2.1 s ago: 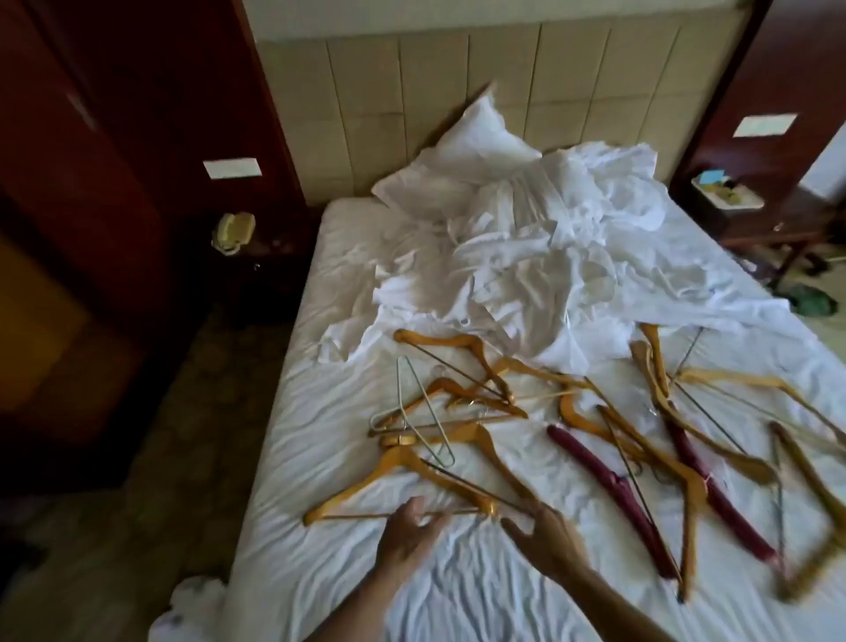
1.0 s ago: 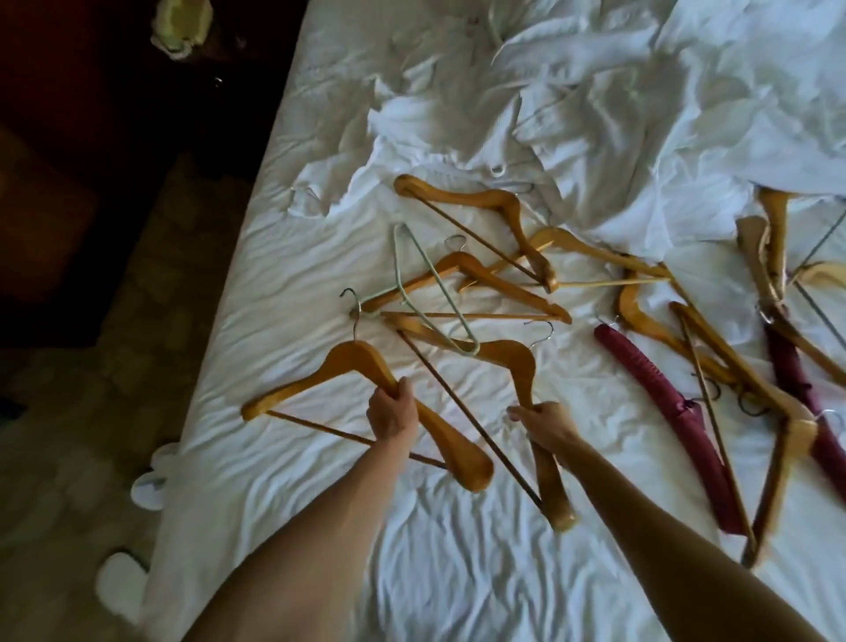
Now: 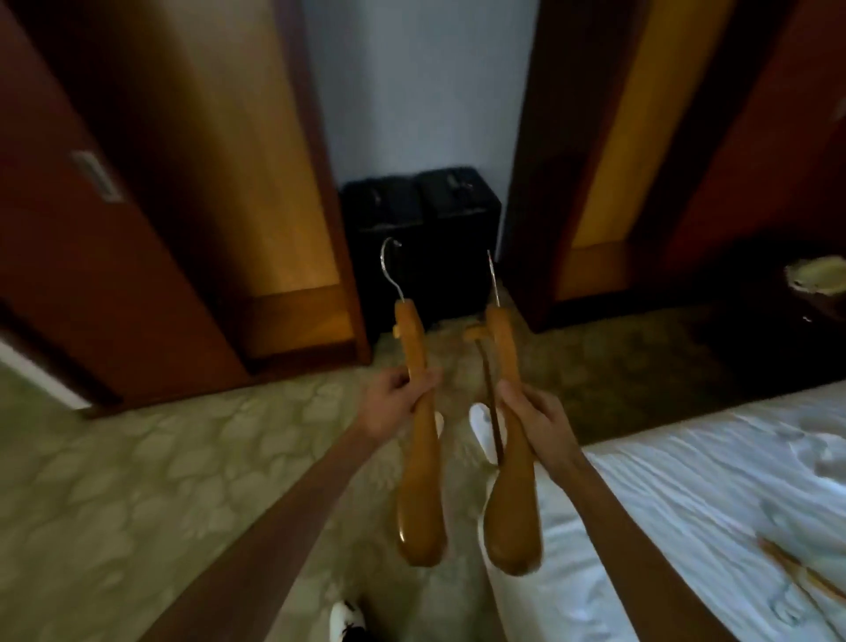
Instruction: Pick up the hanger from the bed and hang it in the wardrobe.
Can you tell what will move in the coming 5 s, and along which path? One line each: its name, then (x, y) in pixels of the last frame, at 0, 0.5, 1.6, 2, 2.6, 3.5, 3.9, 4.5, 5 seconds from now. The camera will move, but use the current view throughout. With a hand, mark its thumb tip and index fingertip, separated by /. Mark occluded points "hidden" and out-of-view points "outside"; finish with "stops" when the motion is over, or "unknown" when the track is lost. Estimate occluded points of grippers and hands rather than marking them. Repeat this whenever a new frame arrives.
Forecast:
wide-shouldered wooden hanger: (416, 364) (180, 215) outside outside outside hidden hidden hidden hidden
wide-shouldered wooden hanger: (505, 364) (247, 203) outside outside outside hidden hidden hidden hidden
left hand: (436, 372)/(424, 404) (196, 210)/(182, 235) outside outside outside (276, 298)/(268, 295) (200, 416)/(196, 404) (294, 515)/(285, 507) outside
right hand: (499, 382)/(496, 418) (227, 197)/(238, 234) outside unknown

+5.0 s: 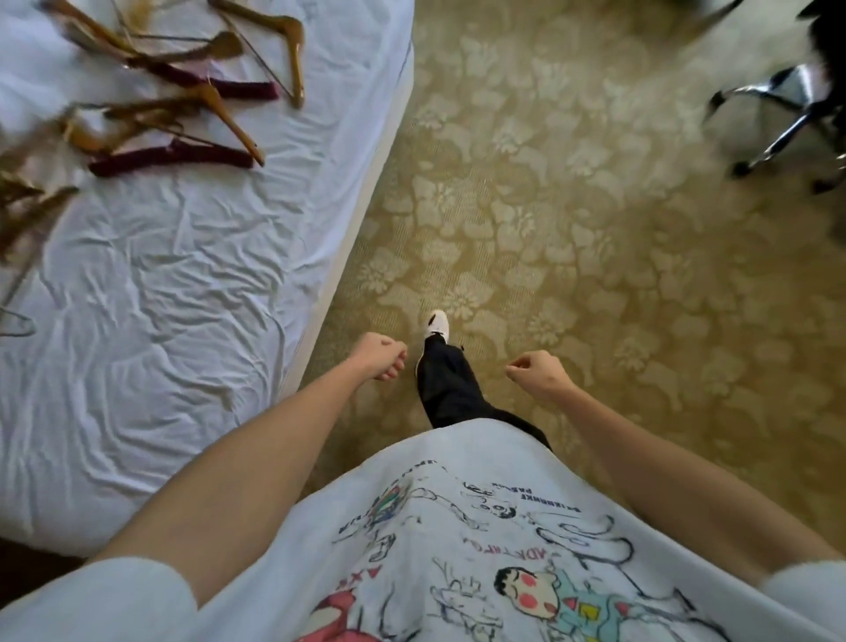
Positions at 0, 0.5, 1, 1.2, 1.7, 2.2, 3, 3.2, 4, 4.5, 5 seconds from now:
slim notched wooden hanger: (284, 33) (284, 33) (284, 33) (284, 33) (284, 33) (291, 33) outside outside (404, 439) outside hidden
pale wide wooden hanger: hidden outside outside outside outside outside outside outside (267, 452) outside hidden
left hand: (400, 350)/(404, 363) (347, 164)/(353, 174) (306, 61)/(313, 70) (288, 1)/(297, 10) (281, 1)/(279, 13) (301, 49)/(289, 52) outside outside (382, 424)/(388, 409) outside unknown
right hand: (507, 371)/(509, 375) (433, 129)/(438, 144) outside/(353, 6) outside outside outside outside outside (336, 358)/(347, 352) outside unknown

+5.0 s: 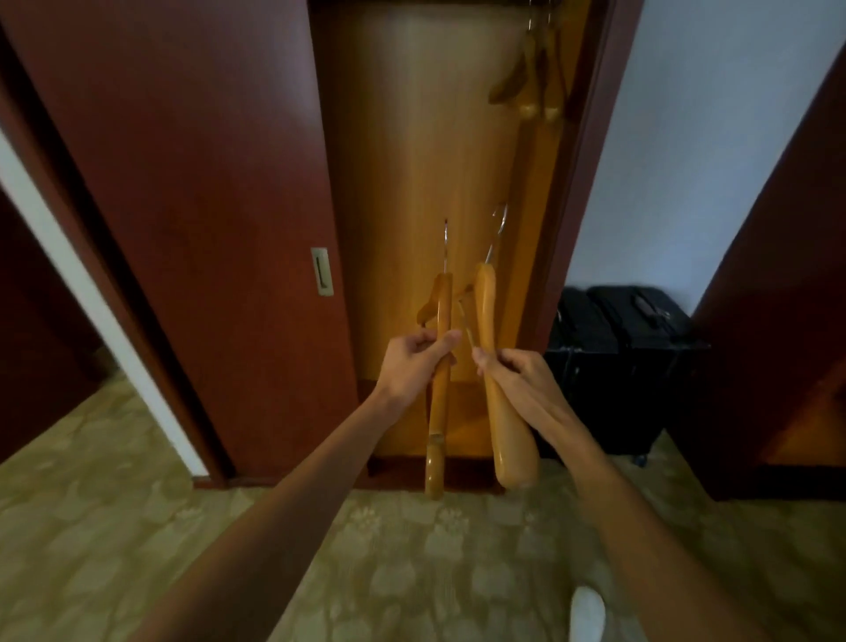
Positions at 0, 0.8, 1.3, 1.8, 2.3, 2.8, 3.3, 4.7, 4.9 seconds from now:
slim notched wooden hanger: (442, 338) (465, 104) (487, 53) (500, 59) (506, 68) (517, 93) hidden hidden hidden
pale wide wooden hanger: (488, 338) (496, 107) (507, 84) (516, 63) (525, 66) (555, 92) hidden hidden hidden
left hand: (458, 333)/(455, 355) (473, 86)/(474, 108) (493, 27)/(494, 49) (501, 36)/(501, 55) (497, 49)/(501, 63) (505, 252)/(507, 264) (470, 411)/(471, 415) outside unknown
right hand: (474, 350)/(477, 375) (478, 85)/(482, 112) unknown

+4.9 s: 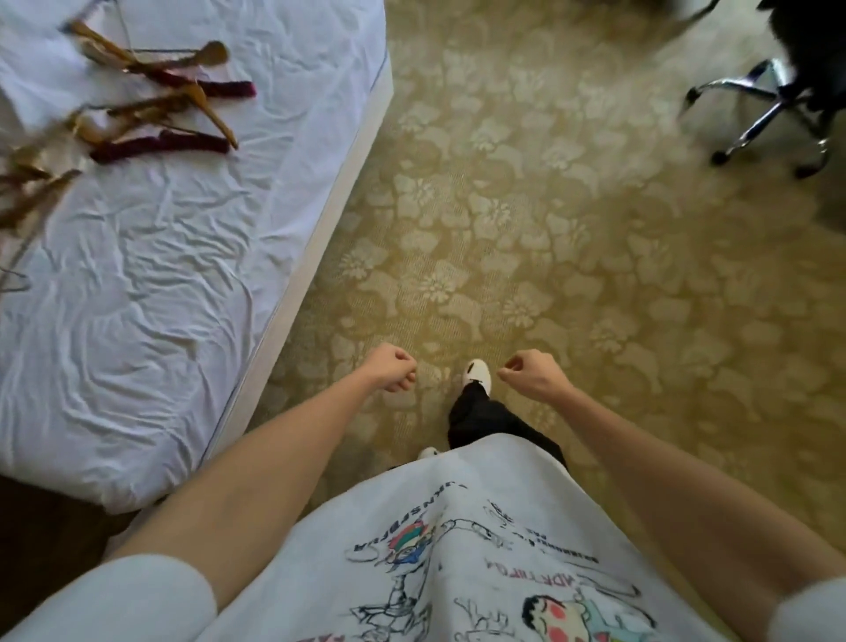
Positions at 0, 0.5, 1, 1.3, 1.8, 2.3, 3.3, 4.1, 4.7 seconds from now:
slim orange-brown wooden hanger: (192, 97) (192, 97) (192, 97) (192, 97) (192, 97) (193, 97) (149, 2) outside (223, 198)
thick brown wooden hanger: (143, 64) (143, 64) (143, 64) (143, 64) (143, 64) (139, 64) outside outside (126, 216)
left hand: (410, 365)/(415, 371) (417, 168)/(421, 175) (324, 98)/(331, 102) (283, 28)/(291, 35) outside (211, 85)/(202, 102) outside outside (194, 136)/(208, 163)
right hand: (499, 372)/(506, 376) (489, 165)/(496, 176) (356, 38)/(360, 47) outside outside (189, 40)/(189, 41) outside outside (152, 47)/(171, 100)

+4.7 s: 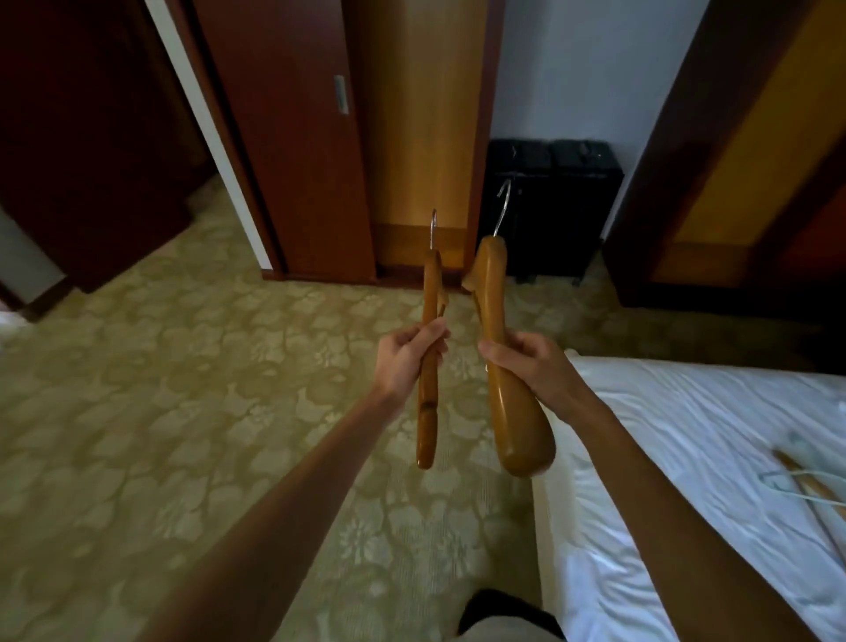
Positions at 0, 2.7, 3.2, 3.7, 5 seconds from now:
slim orange-brown wooden hanger: (431, 324) outside outside outside outside
thick brown wooden hanger: (496, 324) hidden hidden outside outside
left hand: (441, 321)/(449, 341) outside outside outside outside

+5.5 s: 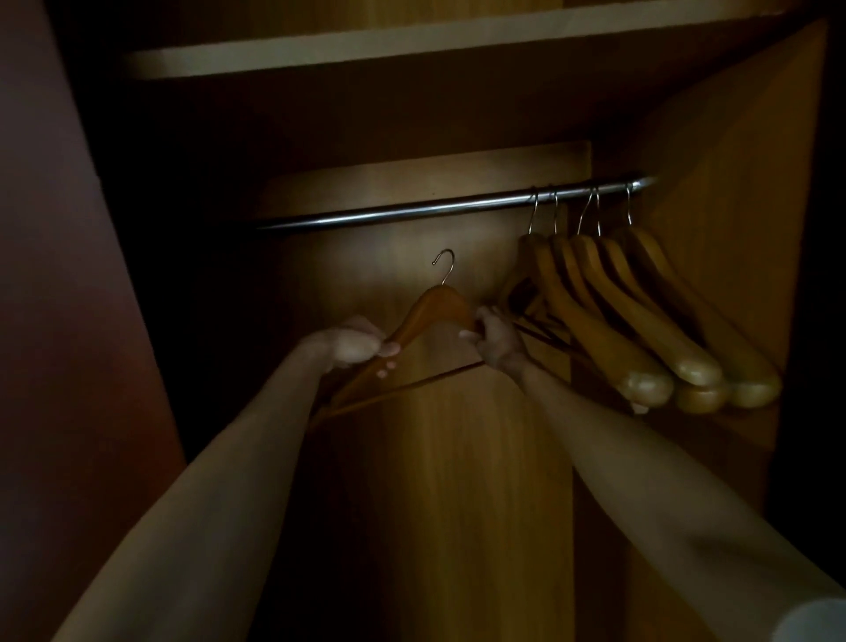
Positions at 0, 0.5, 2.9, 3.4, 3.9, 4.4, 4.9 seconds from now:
slim orange-brown wooden hanger: (434, 312) (471, 304) hidden hidden hidden hidden hidden
left hand: (398, 346)/(396, 360) (421, 316)/(429, 305) outside unknown
right hand: (462, 334)/(473, 325) (490, 348)/(489, 331) outside unknown

